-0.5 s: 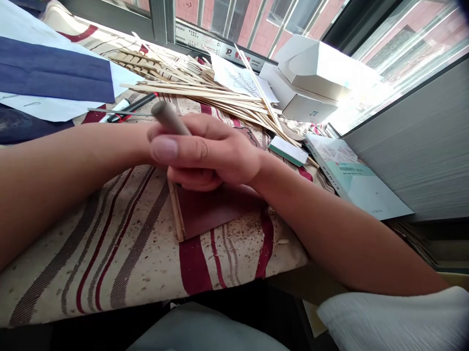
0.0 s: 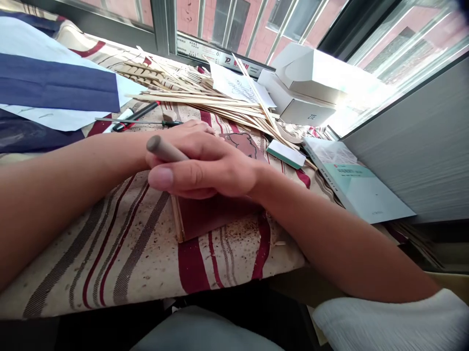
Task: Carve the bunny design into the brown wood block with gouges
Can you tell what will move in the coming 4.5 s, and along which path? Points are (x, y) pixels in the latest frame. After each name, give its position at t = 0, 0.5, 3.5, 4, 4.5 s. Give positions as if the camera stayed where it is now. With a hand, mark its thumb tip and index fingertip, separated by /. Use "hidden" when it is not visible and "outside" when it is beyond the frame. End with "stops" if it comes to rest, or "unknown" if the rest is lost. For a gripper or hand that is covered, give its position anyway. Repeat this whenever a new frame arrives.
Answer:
wooden-handled carving gouge: (176, 157) (222, 181) (196, 109) (206, 112) (232, 115)
right hand: (141, 175)/(180, 178) (204, 212)/(233, 192) (157, 79)/(190, 119) (157, 83)/(198, 124) (205, 51)/(235, 115)

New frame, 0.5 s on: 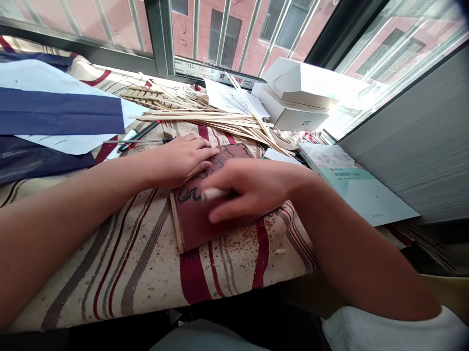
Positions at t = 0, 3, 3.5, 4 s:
wooden-handled carving gouge: (218, 194) (193, 129) (201, 133) (224, 135)
right hand: (202, 224)/(229, 204) (157, 107)/(187, 138) (157, 111)/(194, 143) (196, 86)/(227, 134)

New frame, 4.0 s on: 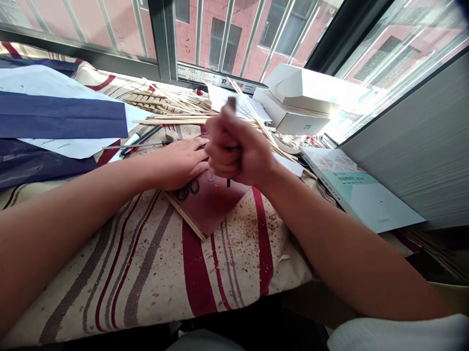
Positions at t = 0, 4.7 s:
wooden-handled carving gouge: (230, 139) (242, 121)
right hand: (203, 91)/(233, 139) (200, 56)/(237, 134)

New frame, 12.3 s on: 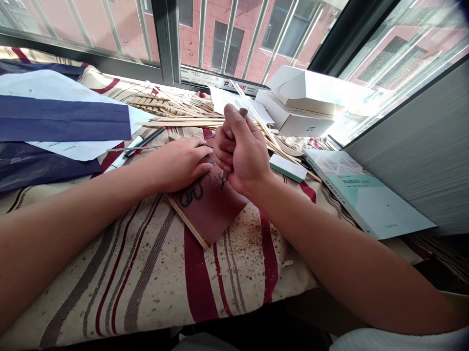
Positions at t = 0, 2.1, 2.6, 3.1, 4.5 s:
wooden-handled carving gouge: (233, 148) (232, 154) (228, 159) (229, 151) (233, 146)
right hand: (224, 80)/(234, 135) (230, 115)/(232, 135) (228, 113)/(232, 137) (219, 117)/(228, 133) (228, 122)/(228, 138)

